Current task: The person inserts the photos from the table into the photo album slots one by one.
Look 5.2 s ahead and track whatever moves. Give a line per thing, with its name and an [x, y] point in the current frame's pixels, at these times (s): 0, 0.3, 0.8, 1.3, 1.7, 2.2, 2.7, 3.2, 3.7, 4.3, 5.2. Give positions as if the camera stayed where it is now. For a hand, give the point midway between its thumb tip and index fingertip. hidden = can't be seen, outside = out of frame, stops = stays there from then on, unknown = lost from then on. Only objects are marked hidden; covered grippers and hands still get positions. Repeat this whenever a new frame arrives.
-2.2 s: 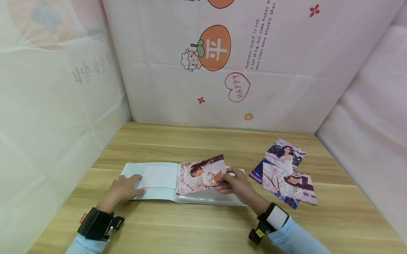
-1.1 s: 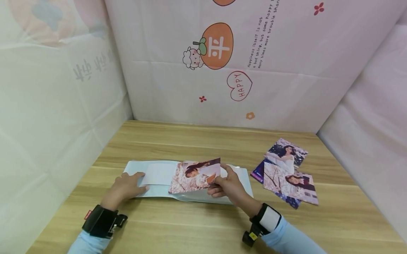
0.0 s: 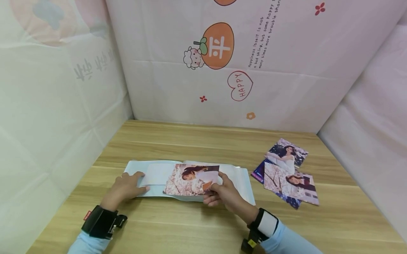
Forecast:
pink blossom photo of woman with ponytail: [193, 180] [189, 178] [186, 178] [184, 178] [181, 178] [175, 177] [169, 177] [164, 176] [158, 175] [154, 176] [152, 176]
right hand: [218, 179] [215, 177] [215, 177] [212, 176] [209, 176] [204, 178] [197, 178] [192, 177] [184, 175] [178, 176] [185, 174]

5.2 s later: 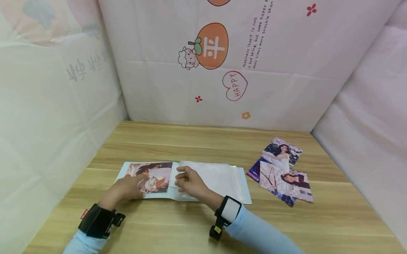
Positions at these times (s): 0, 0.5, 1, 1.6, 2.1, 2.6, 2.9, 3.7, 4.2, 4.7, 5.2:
pink blossom photo of woman with ponytail: [148, 177] [147, 178] [148, 178] [148, 178] [148, 178] [148, 178] [148, 178] [147, 172] [153, 160] stops
pink blossom photo of woman in dark top: [286, 182] [286, 182] [286, 182] [286, 182] [285, 183] [285, 182] [285, 181] [266, 171] [243, 168] [222, 174] [216, 175]
left hand: [150, 187] [150, 188] [149, 189] [150, 189] [150, 190] [150, 191] [152, 190] [159, 185] [171, 175] [191, 173] [194, 174]
right hand: [181, 175] [210, 176] [251, 173] [302, 185] [308, 189] unknown

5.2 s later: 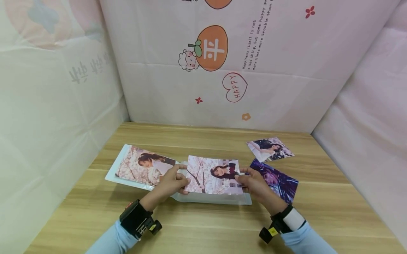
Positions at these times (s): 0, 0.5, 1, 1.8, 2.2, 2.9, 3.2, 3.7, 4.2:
pink blossom photo of woman in dark top: [214, 176] [204, 173] [202, 176] [169, 174] [158, 173] [158, 171] [158, 171] [160, 172] [158, 169]
left hand: [193, 174] [185, 171] [183, 174] [149, 171] [139, 169] [139, 165] [139, 165] [142, 166] [139, 163]
right hand: [241, 173] [244, 180] [239, 190] stops

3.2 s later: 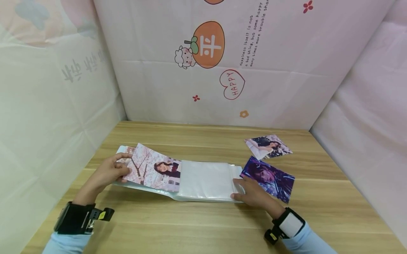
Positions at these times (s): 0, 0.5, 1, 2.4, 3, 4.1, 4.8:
pink blossom photo of woman in dark top: [155, 169] [157, 170] [155, 167] [160, 172] [168, 175] [183, 179] [190, 180]
left hand: [135, 163] [138, 164] [135, 161] [140, 164] [146, 169] [161, 177] [168, 179]

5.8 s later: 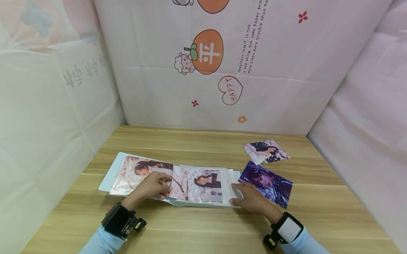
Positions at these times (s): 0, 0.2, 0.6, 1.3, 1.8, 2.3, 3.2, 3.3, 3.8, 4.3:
pink blossom photo of woman in dark top: [196, 184] [198, 185] [201, 185] [204, 185] [206, 185] [206, 185] [201, 189] [201, 189] [204, 179] [195, 166]
left hand: [174, 184] [177, 184] [179, 184] [183, 185] [184, 185] [194, 195] [191, 203] [191, 203] [192, 194] [188, 184]

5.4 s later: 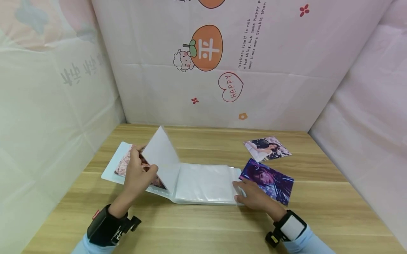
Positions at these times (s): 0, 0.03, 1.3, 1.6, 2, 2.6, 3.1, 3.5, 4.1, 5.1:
pink blossom photo of woman in dark top: [160, 159] [160, 159] [150, 175] [149, 178] [149, 179] stops
dark purple portrait photo: [266, 181] [266, 181] [273, 184] [272, 183] [271, 181] [271, 180] [270, 178] [270, 178] [274, 181] [277, 177]
left hand: [154, 156] [152, 156] [131, 173] [131, 179] [132, 187] [133, 188] [132, 185] [131, 186] [133, 186] [135, 186]
right hand: [238, 190] [238, 190] [243, 189] [244, 189] [245, 191] [245, 190] [267, 180] [287, 183] [295, 187] [306, 180]

